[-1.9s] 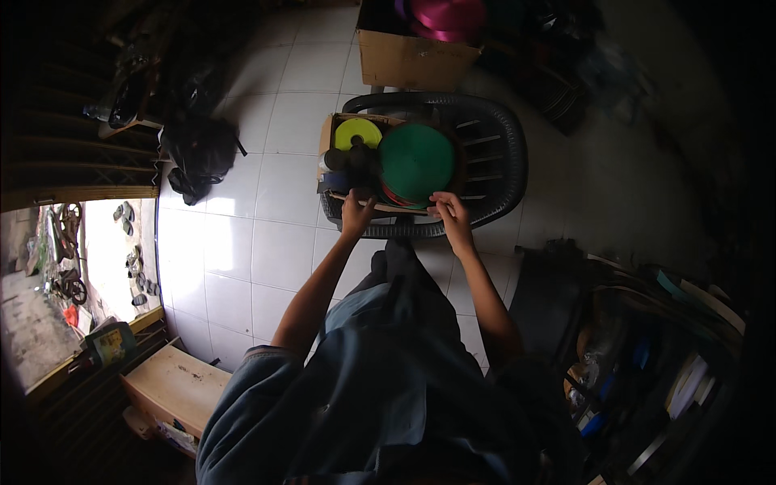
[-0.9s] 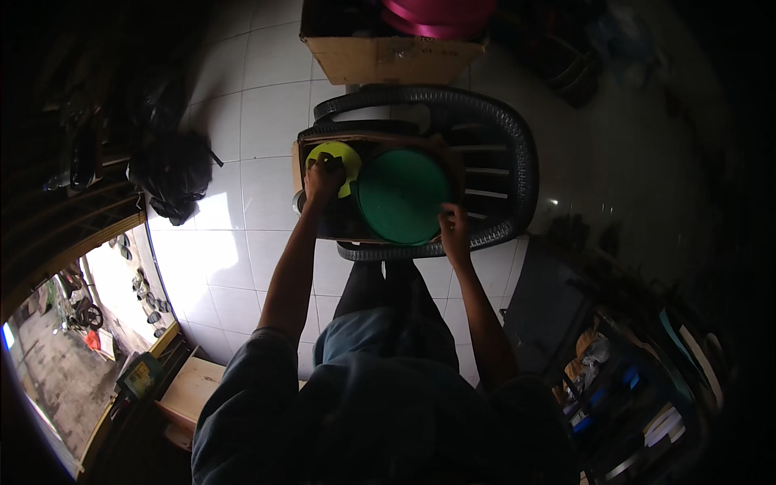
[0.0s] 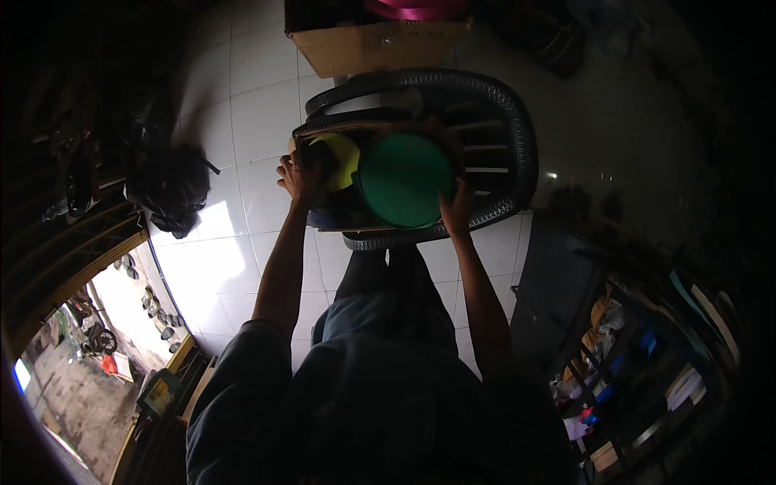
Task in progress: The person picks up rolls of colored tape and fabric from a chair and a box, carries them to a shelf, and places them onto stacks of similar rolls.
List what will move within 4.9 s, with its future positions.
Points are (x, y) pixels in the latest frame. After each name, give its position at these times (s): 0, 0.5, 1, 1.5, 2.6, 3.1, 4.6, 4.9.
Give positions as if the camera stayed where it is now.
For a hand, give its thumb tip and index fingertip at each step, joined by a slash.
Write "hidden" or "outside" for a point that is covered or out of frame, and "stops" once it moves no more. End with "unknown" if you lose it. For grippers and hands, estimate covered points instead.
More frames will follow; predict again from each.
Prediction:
large green webbing roll: (405, 179) (401, 177) (403, 177) (402, 177) (407, 175) (410, 173) (516, 369) (506, 425)
left hand: (317, 164)/(297, 152) (406, 239)/(403, 229) (383, 216)/(373, 214) (360, 184)/(358, 178) (379, 162)/(357, 152) (383, 166)/(372, 157) (522, 355)/(537, 335) (525, 410)/(539, 395)
right hand: (440, 193)/(456, 176) (427, 167)/(435, 148) (418, 180)/(421, 160) (424, 187)/(422, 166) (377, 132)/(368, 129) (390, 122)/(383, 122) (519, 385)/(518, 384) (493, 436)/(496, 435)

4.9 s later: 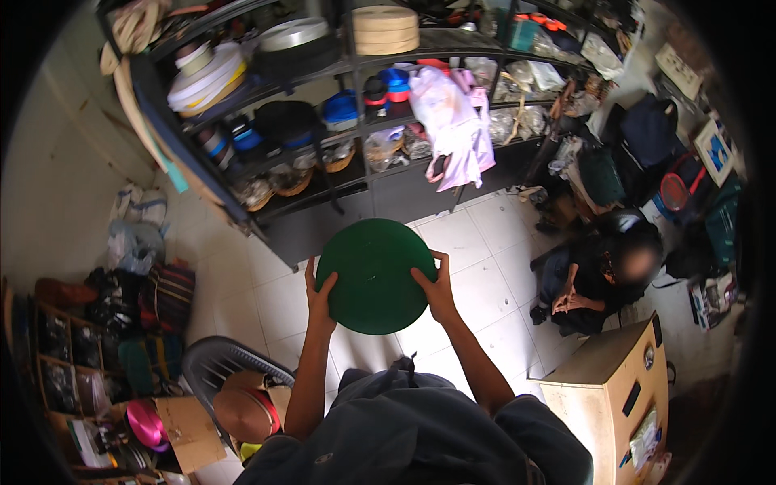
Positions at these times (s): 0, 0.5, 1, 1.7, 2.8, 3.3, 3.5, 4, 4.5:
large green webbing roll: (376, 275) (457, 190) (469, 85) (450, 37) (445, 35) stops
left hand: (335, 273)/(323, 258) (411, 191)/(400, 173) (456, 124)/(444, 78) (451, 55)/(441, 40) (436, 105)/(428, 89) (392, 271)/(379, 271) (397, 337)/(385, 338) (403, 411)/(396, 411) (319, 432)/(317, 429)
right hand: (414, 269)/(425, 253) (492, 198)/(498, 197) (500, 100)/(507, 107) (467, 34)/(470, 37) (458, 49)/(455, 48) (388, 201)/(383, 204) (379, 258)/(376, 262) (342, 354)/(344, 358) (285, 384)/(288, 384)

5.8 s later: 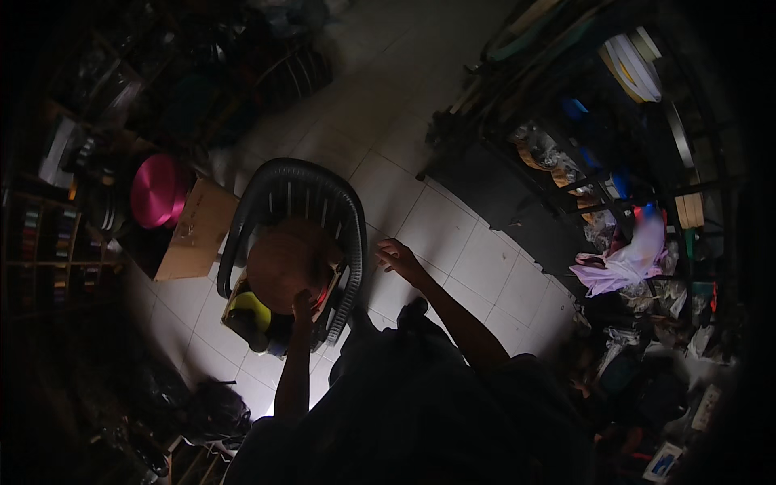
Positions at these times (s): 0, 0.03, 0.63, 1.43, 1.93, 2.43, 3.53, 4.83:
large green webbing roll: (692, 236) (692, 236) (692, 236) (692, 236) (692, 236) (687, 225) (678, 251) (520, 380)
left hand: (307, 290)/(307, 289) (312, 286)/(312, 284) (537, 253)/(533, 252) (623, 231)/(620, 235) (667, 249)/(668, 245) (677, 241)/(687, 233) (671, 234)/(668, 222) (502, 407)/(479, 399)
right hand: (377, 253)/(378, 244) (395, 250)/(394, 242) (595, 294)/(590, 284) (679, 257)/(670, 254) (692, 249)/(686, 254) (687, 231)/(685, 233) (671, 273)/(672, 268) (546, 307)/(537, 315)

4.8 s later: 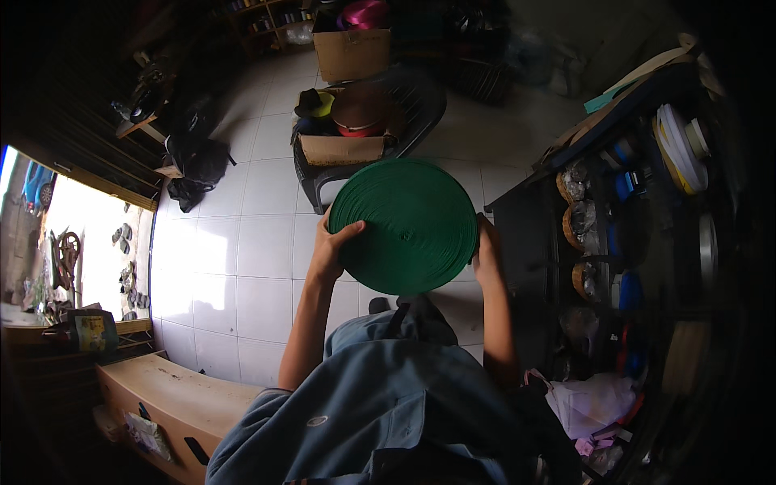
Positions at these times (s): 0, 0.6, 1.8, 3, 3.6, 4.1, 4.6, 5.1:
large green webbing roll: (403, 227) (393, 147) (395, 113) (371, 113) (369, 118) (355, 108) stops
large brown webbing roll: (361, 107) (361, 107) (369, 135) (305, 100) (314, 104) (390, 105) (470, 190) (536, 311)
left hand: (363, 225)/(359, 204) (365, 135)/(361, 131) (340, 137)/(350, 149) (282, 107)/(289, 113) (285, 111)/(291, 117) (359, 87)/(364, 91) (462, 142)/(468, 153) (555, 237)/(546, 267)
right hand: (484, 216)/(470, 223) (423, 145)/(427, 133) (424, 123)/(430, 129) (386, 115)/(399, 113) (383, 124)/(389, 115) (434, 121)/(425, 124) (488, 241)/(485, 228) (512, 369)/(523, 354)

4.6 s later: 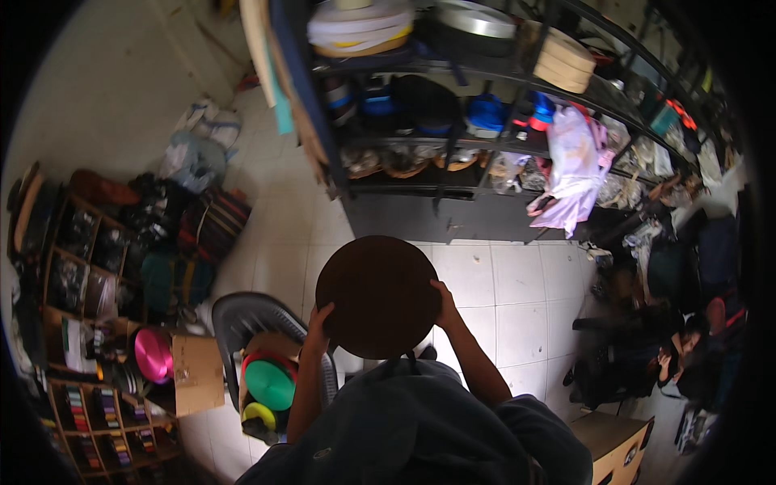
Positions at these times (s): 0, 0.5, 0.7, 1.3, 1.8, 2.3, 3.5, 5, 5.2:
large brown webbing roll: (378, 297) (513, 231) (545, 202) (614, 136) (617, 108) (615, 94) (609, 89) stops
left hand: (330, 305)/(336, 294) (437, 211)/(460, 218) (482, 186)/(500, 195) (567, 111)/(580, 122) (602, 134)/(591, 115) (592, 110)/(586, 104) (567, 158)/(568, 144) (350, 416)/(350, 416) (337, 411)/(337, 409)
right hand: (432, 281)/(416, 281) (555, 260)/(538, 245) (581, 242)/(567, 229) (643, 182)/(631, 170) (644, 135)/(631, 124) (632, 120)/(632, 120) (610, 115)/(614, 104) (321, 364)/(320, 363) (310, 366)/(309, 366)

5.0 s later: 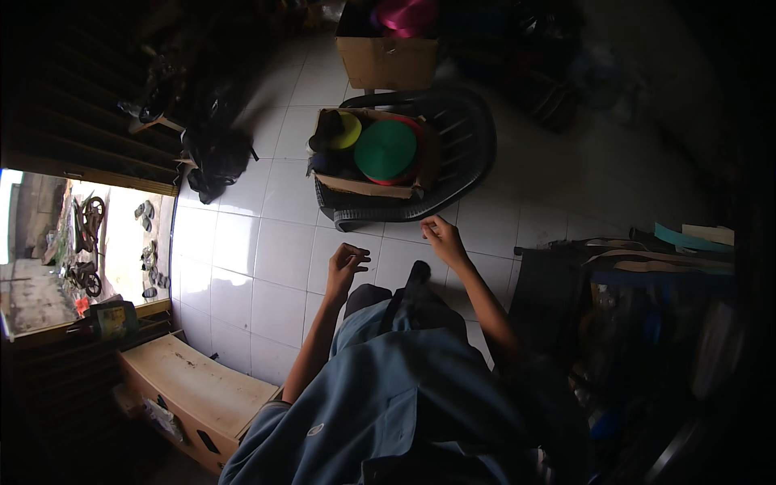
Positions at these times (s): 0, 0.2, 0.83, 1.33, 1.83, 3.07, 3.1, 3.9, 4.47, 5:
large green webbing roll: (386, 150) (386, 150) (388, 153) (384, 157) (390, 158) (476, 233) (482, 242) (446, 479) outside outside
left hand: (359, 254)/(359, 255) (362, 234)/(365, 234) (362, 165)/(362, 163) (362, 185)/(362, 175) (366, 171)/(364, 160) (446, 205)/(459, 204) (451, 215)/(463, 214) (484, 447)/(489, 443) (503, 480)/(509, 475) outside
right hand: (423, 228)/(422, 225) (417, 209)/(417, 207) (412, 175)/(419, 169) (394, 175)/(416, 165) (407, 174)/(427, 168) (492, 273)/(499, 280) (496, 286)/(503, 293) (420, 484)/outside outside outside

